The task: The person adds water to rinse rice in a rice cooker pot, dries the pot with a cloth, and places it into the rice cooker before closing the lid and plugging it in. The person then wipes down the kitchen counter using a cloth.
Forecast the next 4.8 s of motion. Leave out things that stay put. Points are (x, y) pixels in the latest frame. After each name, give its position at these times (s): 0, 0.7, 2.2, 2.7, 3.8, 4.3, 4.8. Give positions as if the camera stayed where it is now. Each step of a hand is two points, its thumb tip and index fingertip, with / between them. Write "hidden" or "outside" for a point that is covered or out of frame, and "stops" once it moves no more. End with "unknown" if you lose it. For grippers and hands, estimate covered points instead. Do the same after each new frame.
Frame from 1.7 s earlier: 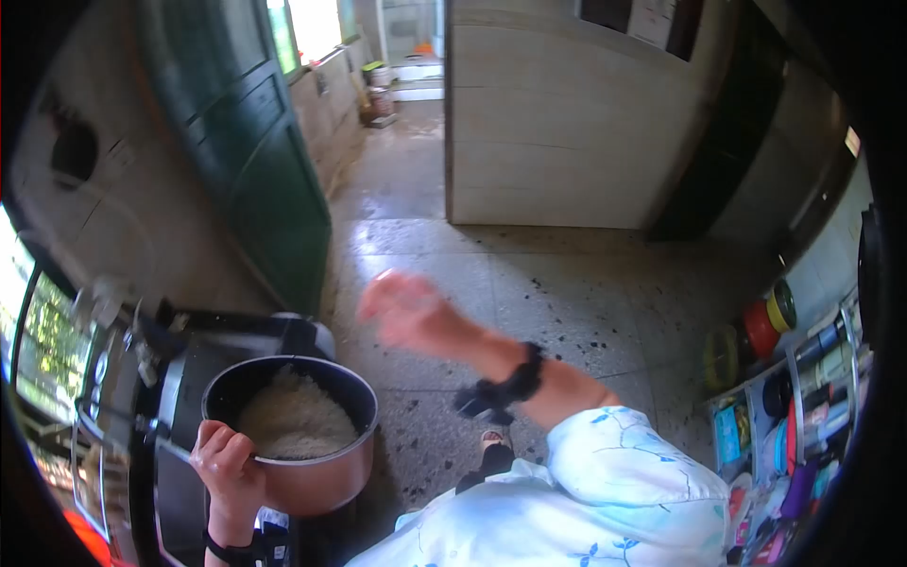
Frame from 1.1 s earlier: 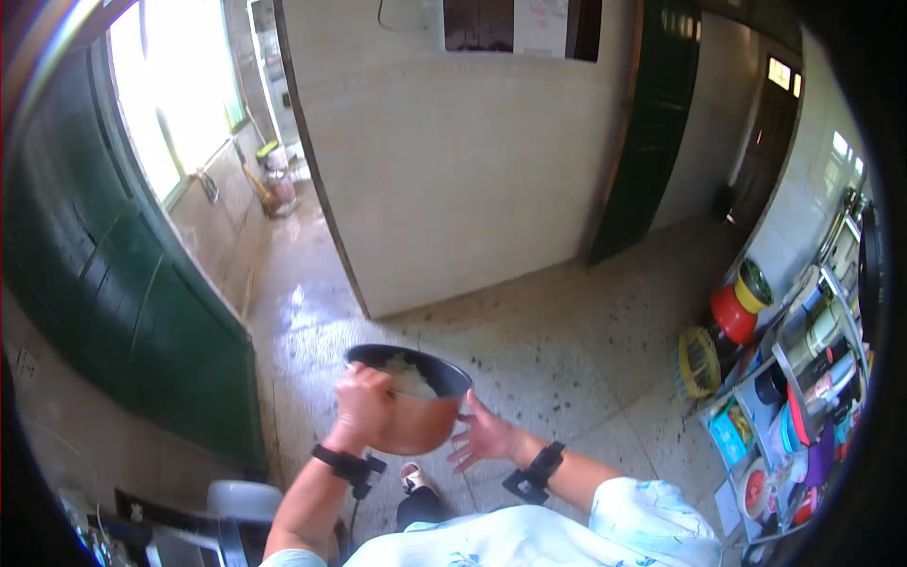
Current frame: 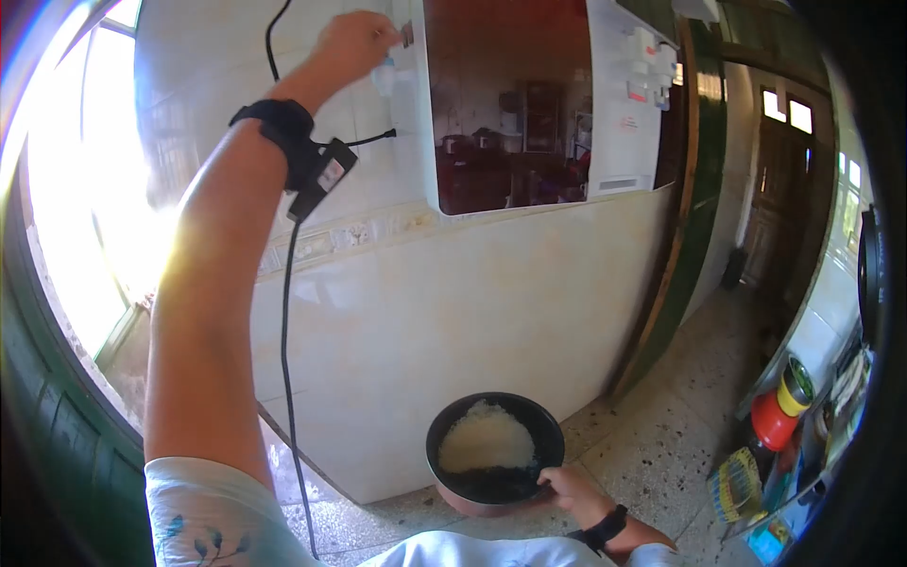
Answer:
copper-colored rice cooker pot with rice: (495, 452) (457, 437) (458, 422) (478, 428) (413, 437) (445, 439) (423, 425)
left hand: (401, 45)/(387, 37) (398, 398)/(424, 403) (408, 386)/(430, 383) (439, 414)/(441, 398) (340, 411)/(364, 411) (381, 419)/(399, 415) (353, 390)/(374, 386)
right hand: (539, 474)/(534, 469) (513, 433)/(505, 452) (504, 422)/(505, 439) (516, 436)/(517, 434) (476, 437)/(468, 446) (501, 423)/(498, 442) (484, 431)/(475, 439)

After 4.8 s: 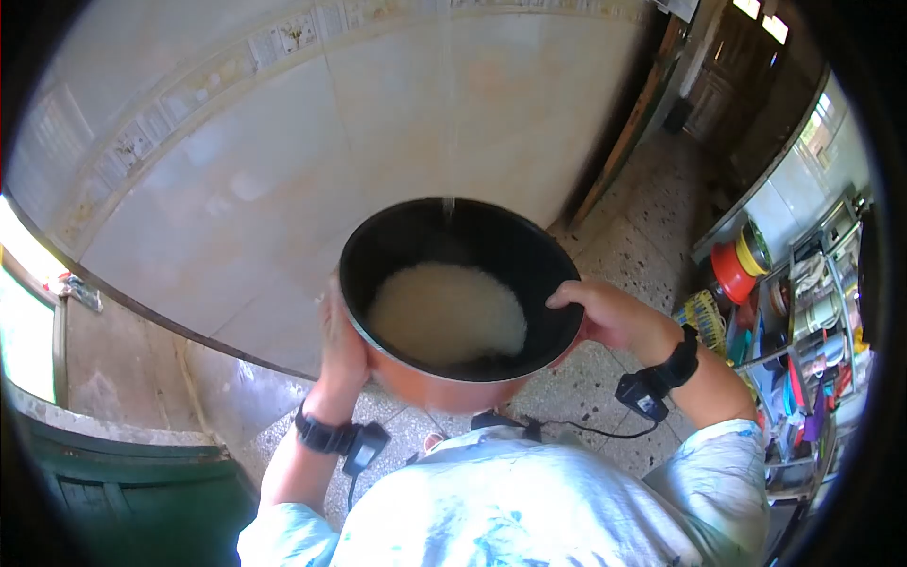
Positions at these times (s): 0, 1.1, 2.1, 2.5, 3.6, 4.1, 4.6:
copper-colored rice cooker pot with rice: (459, 302) (463, 288) (445, 293) (432, 433) hidden hidden hidden
left hand: (334, 279)/(359, 261) (419, 325)/(422, 313) unknown
right hand: (552, 294)/(530, 304) (523, 305)/(519, 288) (494, 302)/(485, 299) unknown

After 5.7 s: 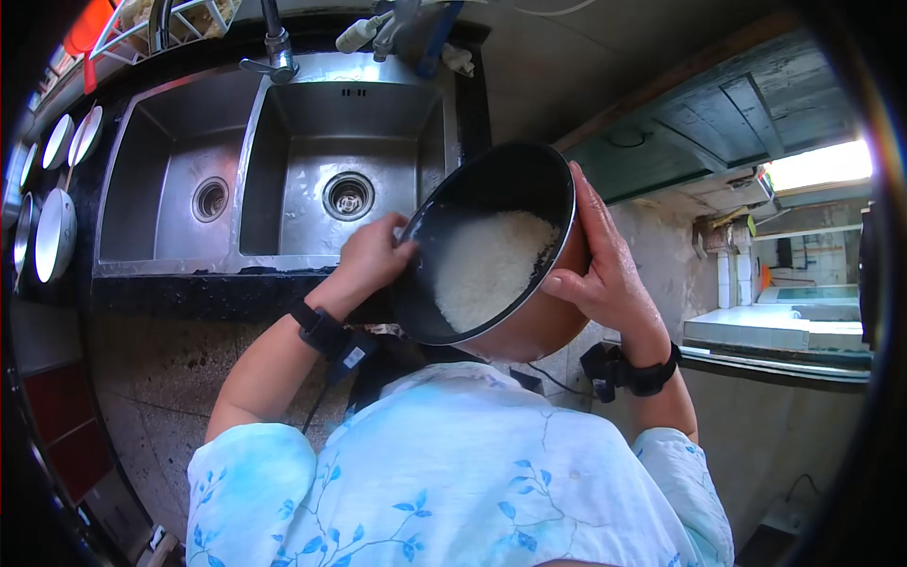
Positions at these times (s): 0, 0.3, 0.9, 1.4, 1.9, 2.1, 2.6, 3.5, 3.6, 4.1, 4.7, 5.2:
copper-colored rice cooker pot with rice: (493, 252) (489, 251) (483, 248) (480, 251) (474, 251) (468, 252) (468, 248) (471, 242) (470, 240) (467, 240) (463, 244) (457, 243)
left hand: (410, 242)/(401, 222) (409, 232)/(393, 229) (393, 256)/(386, 244) (418, 225)/(403, 213) (369, 235)/(371, 222) (375, 258)/(376, 246) (385, 274)/(392, 260) (382, 268)/(381, 244) stops

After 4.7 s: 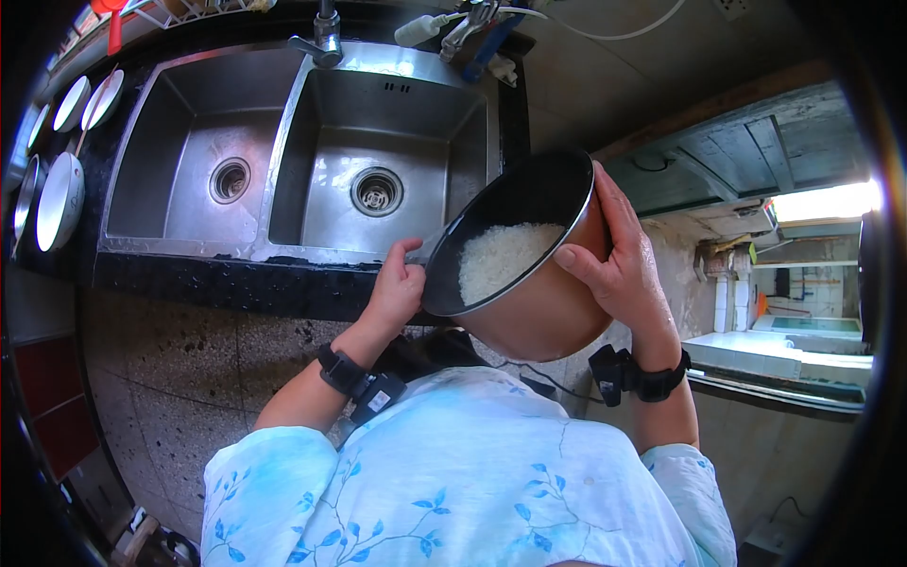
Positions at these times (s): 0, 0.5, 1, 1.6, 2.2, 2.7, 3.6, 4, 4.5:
copper-colored rice cooker pot with rice: (517, 255) (512, 254) (510, 253) (570, 287) (663, 480) (695, 513) (687, 507) stops
left hand: (422, 266)/(421, 240) (421, 268)/(421, 243) (420, 269)/(421, 245) (486, 307)/(496, 310) (671, 457)/(680, 444) (725, 499)/(724, 497) unknown
right hand: (560, 249)/(594, 167) (548, 248)/(584, 162) (542, 250)/(582, 163) (622, 335)/(662, 257) (656, 510)/(648, 494) (668, 534)/(669, 530) unknown

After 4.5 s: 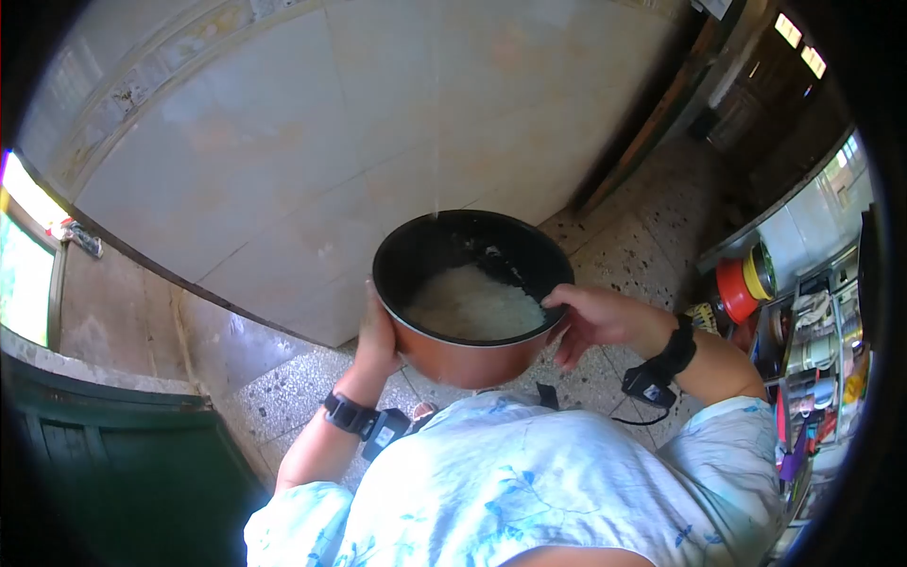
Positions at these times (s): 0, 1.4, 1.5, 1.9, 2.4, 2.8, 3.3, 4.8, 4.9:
copper-colored rice cooker pot with rice: (473, 296) (466, 236) (473, 236) (454, 269) (416, 303) (429, 246) (464, 258) (438, 259) (445, 261)
left hand: (368, 277)/(397, 274) (406, 257)/(409, 243) (428, 274)/(426, 261) (399, 301)/(407, 289) (354, 319)/(360, 317) (410, 292)/(410, 286) (406, 273)/(409, 254) (176, 40)/outside (254, 174)/(247, 134)
right hand: (546, 296)/(541, 325) (521, 270)/(506, 272) (522, 273)/(507, 273) (536, 253)/(526, 255) (488, 294)/(470, 302) (475, 274)/(473, 262) (513, 277)/(498, 275) (490, 284)/(478, 271) (497, 288)/(484, 277)

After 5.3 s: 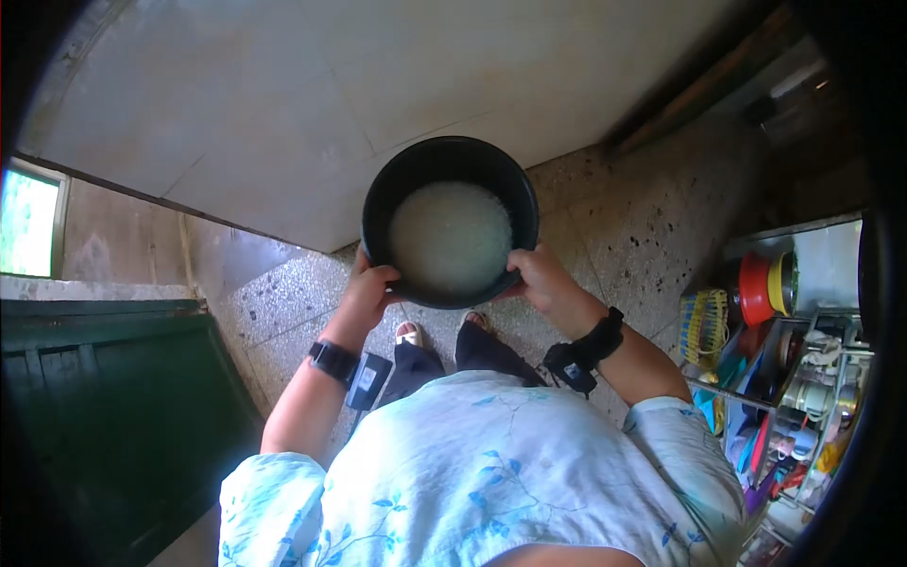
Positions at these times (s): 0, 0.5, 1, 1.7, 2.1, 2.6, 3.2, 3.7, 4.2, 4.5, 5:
copper-colored rice cooker pot with rice: (451, 223) (475, 254) (490, 306) (526, 429) (536, 519) (535, 516) (487, 318) (427, 178) (429, 166) (467, 205) (595, 484)
left hand: (396, 265)/(388, 232) (413, 298)/(403, 256) (422, 326)/(432, 311) (460, 405)/(481, 399) (499, 496)/(518, 487) (503, 499)/(516, 486) unknown
right hand: (510, 262)/(495, 245) (529, 301)/(517, 277) (540, 361)/(532, 337) (521, 492)/(529, 472) (516, 559)/(527, 542) (520, 551)/(538, 532) (513, 390)/(499, 367) (477, 247)/(465, 230) (476, 237)/(464, 225) (508, 294)/(495, 265) (582, 533)/(599, 508)

